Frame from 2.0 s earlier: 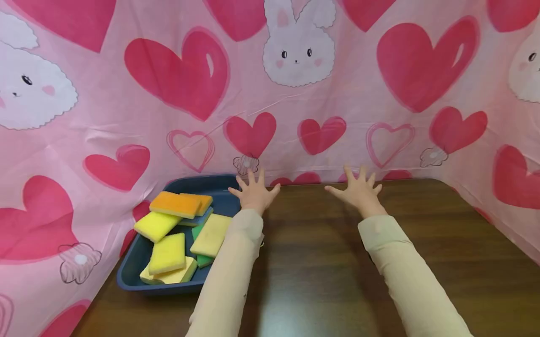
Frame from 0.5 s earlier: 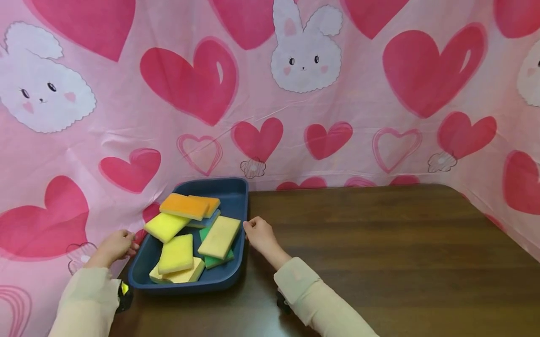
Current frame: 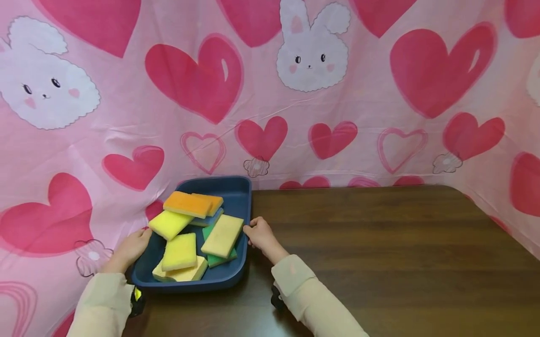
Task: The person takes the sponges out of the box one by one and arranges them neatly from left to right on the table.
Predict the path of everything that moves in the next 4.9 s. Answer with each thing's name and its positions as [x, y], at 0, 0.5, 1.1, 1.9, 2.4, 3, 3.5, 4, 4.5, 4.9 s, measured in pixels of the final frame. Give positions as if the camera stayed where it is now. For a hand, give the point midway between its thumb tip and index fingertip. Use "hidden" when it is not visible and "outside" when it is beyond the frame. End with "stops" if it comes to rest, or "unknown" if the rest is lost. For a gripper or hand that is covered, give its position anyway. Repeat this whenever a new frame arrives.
dark blue plastic tray: [197, 233] [203, 233] [223, 234] [248, 236] [259, 237] [272, 237] [284, 238] [296, 239] [308, 240] [314, 241]
orange sponge: [187, 204] [193, 203] [209, 205] [229, 207] [240, 207] [252, 206] [263, 207] [275, 208] [284, 208] [290, 209]
pale yellow sponge: [223, 236] [227, 236] [245, 238] [268, 241] [280, 242] [292, 242] [303, 243] [316, 245] [325, 246] [333, 247]
green sponge: [216, 255] [221, 255] [238, 256] [258, 255] [267, 253] [279, 253] [290, 254] [301, 253] [311, 254] [316, 255]
left hand: [145, 231] [157, 236] [177, 241] [197, 245] [207, 243] [219, 242] [231, 242] [242, 242] [253, 244] [259, 245]
right hand: [245, 229] [251, 233] [270, 230] [294, 234] [305, 237] [318, 238] [329, 239] [342, 240] [352, 240] [360, 241]

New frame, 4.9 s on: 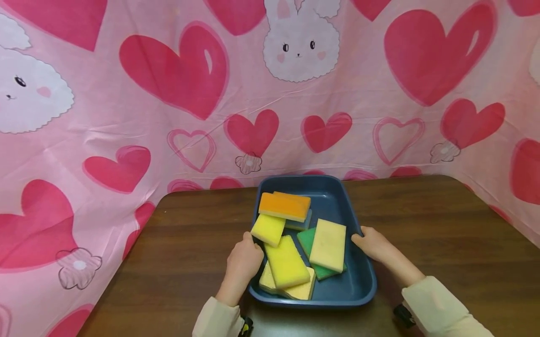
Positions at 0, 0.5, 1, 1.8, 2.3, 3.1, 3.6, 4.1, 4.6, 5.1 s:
right hand: [356, 238] [359, 239] [360, 240] [360, 244] [360, 231] [325, 190] [308, 190] [301, 201] [303, 208] [308, 215]

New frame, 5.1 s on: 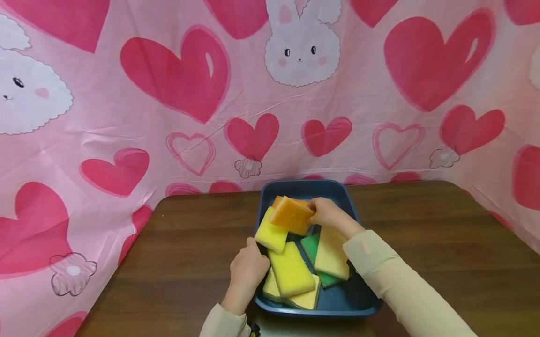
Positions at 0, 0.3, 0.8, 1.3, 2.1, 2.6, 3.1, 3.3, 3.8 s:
orange sponge: [292, 215] [294, 215] [304, 200] [328, 177] [363, 180] [364, 197] [365, 205] stops
right hand: [308, 219] [312, 218] [324, 205] [348, 185] [384, 195] [384, 211] [385, 217] stops

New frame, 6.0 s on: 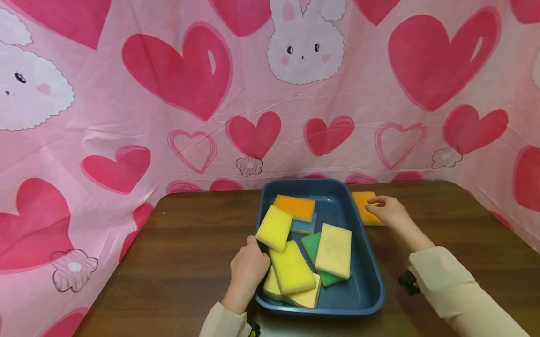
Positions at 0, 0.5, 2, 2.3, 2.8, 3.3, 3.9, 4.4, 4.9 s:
pale yellow sponge: [333, 251] [333, 251] [333, 249] [332, 249] [329, 247] [326, 244] [323, 237] [330, 214] [357, 199]
right hand: [371, 206] [347, 221] [340, 253] [339, 262] [337, 259] [336, 255] [340, 243] [351, 221] [378, 207]

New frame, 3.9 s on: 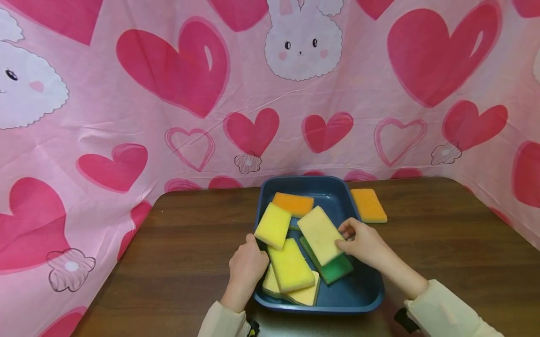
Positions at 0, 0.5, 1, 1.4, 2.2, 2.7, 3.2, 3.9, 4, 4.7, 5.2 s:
pale yellow sponge: [321, 235] [329, 212] [356, 196] [375, 189] [392, 187] [392, 192] [397, 195] [396, 199] stops
right hand: [339, 241] [350, 219] [378, 205] [396, 199] [412, 197] [415, 200] [421, 204] [420, 209] [420, 210] [414, 213] [414, 215]

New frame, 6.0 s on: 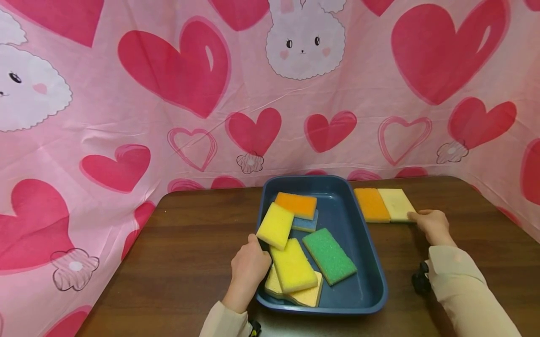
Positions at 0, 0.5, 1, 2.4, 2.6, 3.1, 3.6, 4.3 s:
right hand: [420, 214] [415, 195] [382, 194] [334, 256] stops

